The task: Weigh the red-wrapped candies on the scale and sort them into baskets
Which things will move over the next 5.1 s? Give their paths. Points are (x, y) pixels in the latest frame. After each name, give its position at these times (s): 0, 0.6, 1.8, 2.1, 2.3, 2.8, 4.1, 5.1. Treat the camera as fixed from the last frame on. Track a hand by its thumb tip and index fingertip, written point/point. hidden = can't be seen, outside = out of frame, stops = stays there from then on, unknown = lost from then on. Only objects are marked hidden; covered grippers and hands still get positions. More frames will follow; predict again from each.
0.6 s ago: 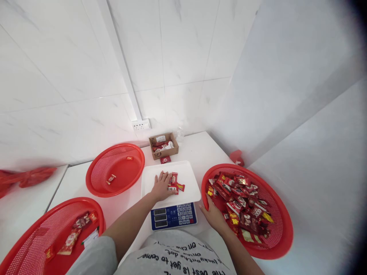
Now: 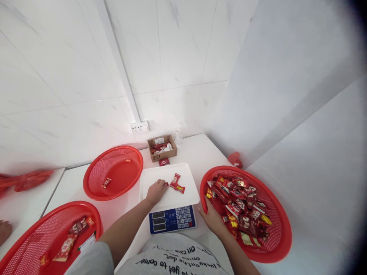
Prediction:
bunch of red-wrapped candies: (162, 186) (126, 172) (114, 172) stops
pair of red and yellow candies: (177, 184) (177, 184) (131, 179) (128, 179) stops
left hand: (167, 186)/(166, 186) (134, 170)/(131, 166) (135, 177)/(134, 179) unknown
right hand: (201, 207)/(205, 195) (201, 207)/(205, 195) (201, 207)/(205, 195) (200, 208)/(203, 194) (206, 203)/(206, 196) (230, 202)/(239, 193) unknown

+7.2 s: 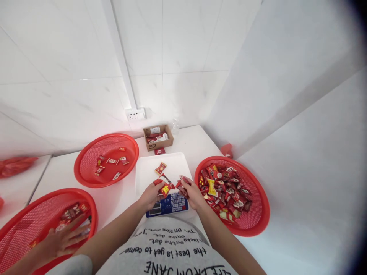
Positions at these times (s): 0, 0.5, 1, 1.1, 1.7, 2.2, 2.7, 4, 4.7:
small orange-red candy: (161, 168) (161, 168) (161, 168) (161, 168) (161, 168) (168, 160) stops
red and yellow candy packets: (164, 186) (158, 181) (161, 180) (163, 180) (164, 176) (162, 172) (160, 169) (156, 174) (157, 174)
dark red candy packet with white label: (182, 188) (172, 173) (172, 173) (172, 173) (171, 173) hidden hidden hidden (171, 174)
small maroon candy packet: (186, 182) (187, 178) (188, 176) (185, 175) (179, 169) (179, 169) (176, 169) (177, 168) (180, 170)
slim orange candy: hidden (177, 181) (178, 183) (178, 183) (178, 183) (178, 183) (175, 181) (174, 180) (169, 185)
left hand: (167, 181)/(167, 182) (157, 185)/(151, 175) (163, 196)/(166, 182) (163, 197)/(167, 182) (172, 191)/(172, 176) (179, 174)/(174, 163) (177, 177)/(179, 169) (172, 185)/(174, 176) (169, 189)/(167, 186)
right hand: (180, 178)/(179, 177) (186, 175)/(185, 176) (184, 177)/(183, 175) (183, 177)/(181, 173) (196, 194)/(197, 183) stops

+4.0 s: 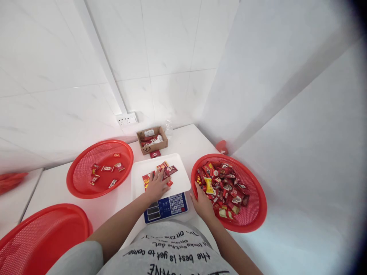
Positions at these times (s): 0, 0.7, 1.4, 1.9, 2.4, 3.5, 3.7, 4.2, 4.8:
dark red candy packet with white label: hidden (167, 176) (168, 177) (167, 177) (173, 186) (175, 199) (176, 199) (180, 196) (181, 201)
left hand: (169, 188)/(170, 178) (166, 192)/(164, 190) (167, 181)/(169, 176) (167, 180)/(166, 176) (173, 184)/(171, 183) (171, 194)/(174, 201) (171, 193)/(179, 205) (166, 191)/(174, 198) (174, 201)/(170, 190)
right hand: (193, 194)/(195, 183) (193, 194)/(195, 182) (193, 194)/(195, 183) (193, 194)/(195, 183) (187, 195)/(188, 185) (178, 197)/(177, 213) (179, 199)/(177, 215) (188, 198)/(184, 197) (194, 196)/(186, 197)

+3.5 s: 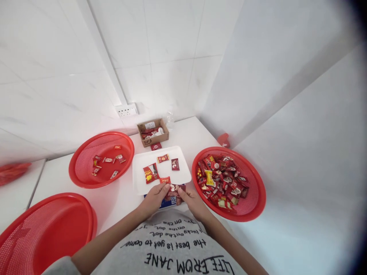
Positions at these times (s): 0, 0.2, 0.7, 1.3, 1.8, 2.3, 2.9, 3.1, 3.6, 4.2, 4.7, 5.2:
dark red candy packet with white label: (176, 189) (177, 190) (181, 187) (182, 192) (181, 191) (182, 194) (181, 192) (182, 192) (180, 194) (179, 196) (180, 187) (179, 189)
left hand: (172, 185)/(175, 192) (172, 184)/(179, 195) (167, 182)/(175, 189) (175, 191)/(172, 181) (177, 193)/(169, 192) (177, 194)/(168, 194) (177, 195)/(171, 193) (178, 197)/(174, 192) (180, 199)/(181, 192) (176, 191)/(181, 187) (177, 195)/(175, 181) (177, 190)/(174, 188)
right hand: (179, 188)/(178, 203) (180, 190)/(177, 205) (189, 189)/(185, 188) (195, 187)/(187, 188) (189, 191)/(187, 194) (190, 192)/(190, 196) (184, 196)/(184, 190) (183, 197)/(183, 191) (183, 198)/(184, 197) (184, 199)/(184, 200) (190, 193)/(189, 178) (186, 191)/(185, 191)

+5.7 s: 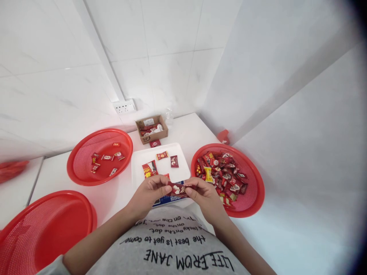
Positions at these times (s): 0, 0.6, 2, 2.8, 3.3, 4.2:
small orange-red candy: (162, 155) (162, 155) (162, 155) (162, 155) (162, 155) (174, 164)
red and yellow candy packets: (150, 170) (150, 170) (147, 169) (154, 158) (150, 157) (156, 160)
dark red candy packet with white label: (178, 189) (177, 190) (175, 172) (174, 171) (162, 174) hidden
slim orange candy: (166, 176) (166, 176) (164, 167) hidden hidden hidden
left hand: (172, 186)/(170, 188) (179, 196)/(174, 192) (169, 183)/(167, 168) (177, 170)/(175, 159) (164, 170)/(165, 158) (172, 174)/(171, 163)
right hand: (186, 189)/(184, 188) (178, 191)/(178, 194) (192, 183)/(193, 174) stops

